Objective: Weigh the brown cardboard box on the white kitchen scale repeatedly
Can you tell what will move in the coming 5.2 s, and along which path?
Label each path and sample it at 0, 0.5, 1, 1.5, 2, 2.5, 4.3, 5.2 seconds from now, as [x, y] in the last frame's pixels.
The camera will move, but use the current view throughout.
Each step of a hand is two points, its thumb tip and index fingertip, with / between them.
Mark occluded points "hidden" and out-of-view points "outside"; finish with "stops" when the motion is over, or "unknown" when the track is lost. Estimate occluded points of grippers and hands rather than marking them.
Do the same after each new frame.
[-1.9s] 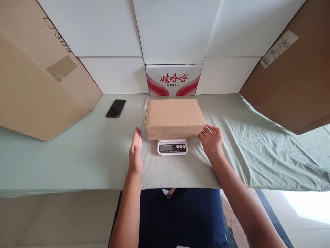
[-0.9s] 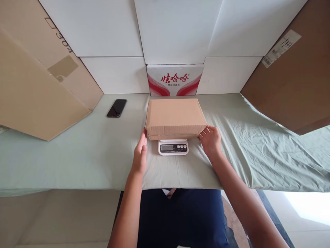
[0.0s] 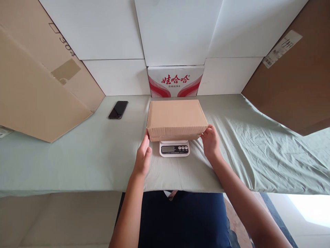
small brown cardboard box: [176, 119] [177, 111] [173, 101] [173, 103] stops
left hand: [150, 147]/[148, 130] [153, 137]/[149, 120] [156, 113]/[155, 107] [154, 113]/[154, 109] [148, 112]/[147, 108] [150, 113]/[149, 108] [155, 113]/[157, 108] [151, 130]/[149, 113]
right hand: [207, 128]/[205, 127] [196, 126]/[200, 115] [188, 111]/[189, 104] [187, 112]/[190, 104] [195, 111]/[200, 103] [193, 110]/[198, 103] [187, 114]/[188, 104] [188, 124]/[196, 106]

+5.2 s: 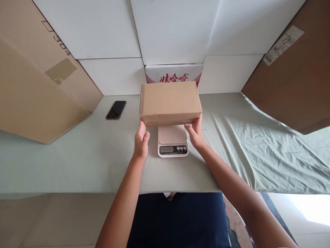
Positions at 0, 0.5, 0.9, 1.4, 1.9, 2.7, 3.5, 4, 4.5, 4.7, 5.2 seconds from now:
small brown cardboard box: [171, 104] [173, 118] [173, 118] [174, 118] [175, 119] [175, 119] [176, 116] [172, 100] [172, 103] stops
left hand: [148, 130]/[146, 113] [148, 145]/[145, 128] [147, 147]/[144, 129] [148, 146]/[146, 129] [141, 144]/[135, 127] [140, 143]/[139, 127] [148, 144]/[148, 127] [150, 109]/[150, 103] [151, 111]/[151, 105] [143, 109]/[144, 104] [137, 108]/[141, 104]
right hand: [186, 123]/[194, 105] [189, 136]/[196, 118] [189, 137]/[195, 120] [190, 135]/[196, 120] [221, 126]/[216, 120] [212, 126]/[207, 124] [192, 133]/[197, 119] [186, 108]/[190, 97] [184, 111]/[187, 101] [189, 109]/[194, 100] [195, 109]/[200, 102]

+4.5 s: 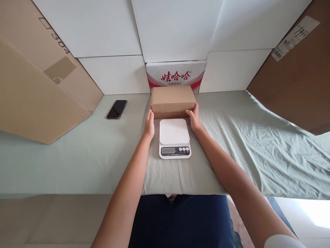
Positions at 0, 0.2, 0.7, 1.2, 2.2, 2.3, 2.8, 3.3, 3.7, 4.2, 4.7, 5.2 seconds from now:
small brown cardboard box: [173, 102] [173, 102] [173, 102] [173, 102] [174, 102] [173, 102] [173, 99] [176, 113] [177, 118] stops
left hand: [151, 111]/[152, 105] [143, 109]/[145, 103] [137, 108]/[142, 104] [144, 107]/[148, 104] [149, 108]/[155, 105] [149, 109]/[155, 105] [150, 110]/[153, 104] [145, 136]/[149, 120] [144, 144]/[149, 126] [144, 145]/[149, 127] [112, 146]/[121, 127] [121, 144]/[130, 126]
right hand: [186, 111]/[189, 100] [191, 108]/[196, 99] [198, 108]/[203, 101] [197, 108]/[200, 101] [189, 111]/[188, 103] [188, 112]/[187, 102] [186, 110]/[190, 99] [192, 129]/[197, 114] [193, 136]/[198, 120] [193, 137]/[197, 124] [229, 125]/[225, 118] [220, 124]/[215, 120]

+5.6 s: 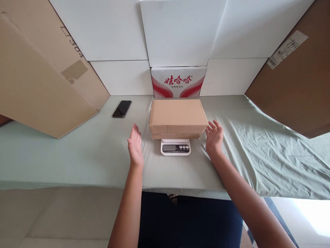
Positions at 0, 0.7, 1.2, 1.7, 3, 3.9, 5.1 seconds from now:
small brown cardboard box: [178, 118] [178, 118] [178, 118] [179, 118] [176, 103] stops
left hand: [127, 138]/[135, 124] [130, 138]/[139, 124] [134, 137]/[142, 124] [147, 140]/[153, 127] [148, 108]/[151, 104] [146, 109]/[149, 105] [149, 108]/[153, 105]
right hand: [218, 125]/[213, 121] [217, 124]/[211, 121] [214, 124]/[208, 121] [203, 132]/[201, 121] [196, 109]/[200, 103] [203, 108]/[203, 107] [202, 108]/[200, 108]

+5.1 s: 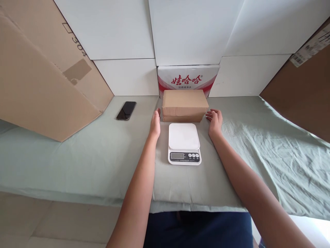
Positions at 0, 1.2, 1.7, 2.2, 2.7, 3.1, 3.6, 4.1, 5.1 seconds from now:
small brown cardboard box: [185, 106] [185, 106] [185, 106] [187, 100] [190, 124] stops
left hand: [155, 111]/[159, 107] [159, 111]/[164, 107] [160, 111]/[164, 107] [158, 116]/[160, 107] [155, 149]/[159, 130] [153, 148]/[157, 131] [153, 149]/[157, 131] [150, 149]/[154, 130] [150, 148]/[154, 130]
right hand: [213, 112]/[210, 111] [212, 111]/[208, 112] [204, 114]/[203, 107] [205, 117]/[211, 109] [206, 143]/[216, 125] [206, 144]/[215, 126] [206, 144]/[216, 125] [220, 138]/[226, 124] [222, 136]/[223, 124]

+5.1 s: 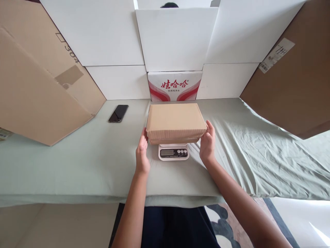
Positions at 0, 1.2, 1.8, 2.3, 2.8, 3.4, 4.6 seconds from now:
small brown cardboard box: [176, 123] [175, 123] [174, 98] [173, 107] stops
left hand: [140, 144]/[144, 129] [144, 145]/[149, 130] [150, 110]/[155, 106] [151, 113]/[154, 109] [151, 113]/[153, 109] [141, 112]/[145, 108] [148, 112]/[152, 108]
right hand: [205, 132]/[206, 122] [198, 136]/[198, 122] [192, 108]/[195, 96] [188, 113]/[189, 104] [187, 113]/[188, 104] unknown

